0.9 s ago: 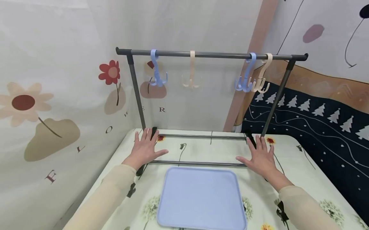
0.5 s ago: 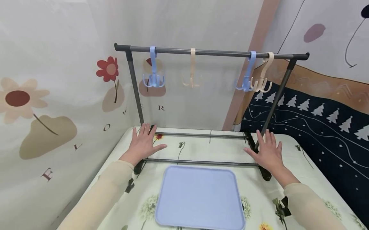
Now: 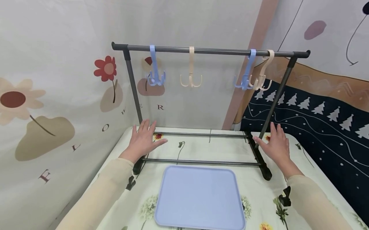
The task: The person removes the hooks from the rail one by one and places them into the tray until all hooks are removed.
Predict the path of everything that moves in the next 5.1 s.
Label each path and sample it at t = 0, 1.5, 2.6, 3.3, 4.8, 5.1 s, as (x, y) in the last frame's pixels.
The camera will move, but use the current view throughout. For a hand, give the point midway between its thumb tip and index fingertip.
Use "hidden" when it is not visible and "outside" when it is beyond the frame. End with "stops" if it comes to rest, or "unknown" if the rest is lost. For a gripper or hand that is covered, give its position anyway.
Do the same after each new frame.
left hand: (155, 131) (151, 125) (152, 117) (144, 92) (143, 55) (148, 58)
right hand: (259, 129) (260, 128) (261, 134) (260, 136) stops

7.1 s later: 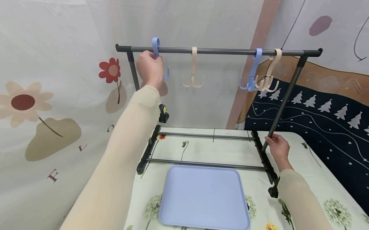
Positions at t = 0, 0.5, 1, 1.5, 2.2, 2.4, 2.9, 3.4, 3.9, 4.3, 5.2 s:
blue plastic multi-prong hook: (159, 59) (157, 54) (159, 62) (169, 85) (196, 119) (200, 124) (212, 140) (218, 156) (220, 166) (222, 170) (221, 173)
left hand: (153, 56) (152, 50) (153, 56) (165, 82) (192, 116) (196, 122) (208, 138) (215, 154) (216, 164) (218, 167) (210, 158)

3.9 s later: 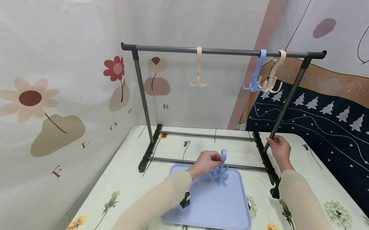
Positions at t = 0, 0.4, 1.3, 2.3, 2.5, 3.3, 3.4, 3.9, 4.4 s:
left hand: (218, 163) (220, 167) (212, 157) (195, 113) (191, 106) (186, 76) (188, 73) (190, 64) (193, 61)

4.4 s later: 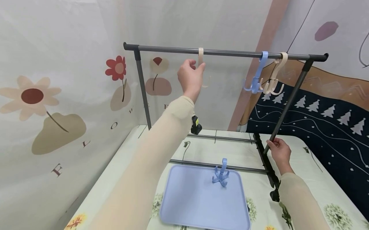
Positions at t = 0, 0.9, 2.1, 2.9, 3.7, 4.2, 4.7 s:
beige plastic multi-prong hook: (201, 68) (201, 68) (200, 57) (194, 81) (192, 112) (193, 127) (194, 144)
left hand: (195, 62) (197, 66) (195, 56) (190, 80) (189, 110) (189, 126) (190, 143)

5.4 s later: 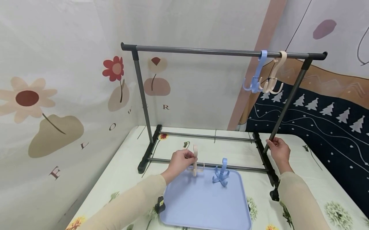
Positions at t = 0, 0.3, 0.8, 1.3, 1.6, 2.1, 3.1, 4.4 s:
beige plastic multi-prong hook: (195, 162) (195, 167) (195, 170) stops
left hand: (191, 160) (191, 164) (191, 168) (181, 159) (172, 144) (153, 123) (138, 99) (139, 100)
right hand: (265, 140) (265, 140) (266, 140) (266, 140) (266, 141) (270, 140) (279, 101) (269, 69)

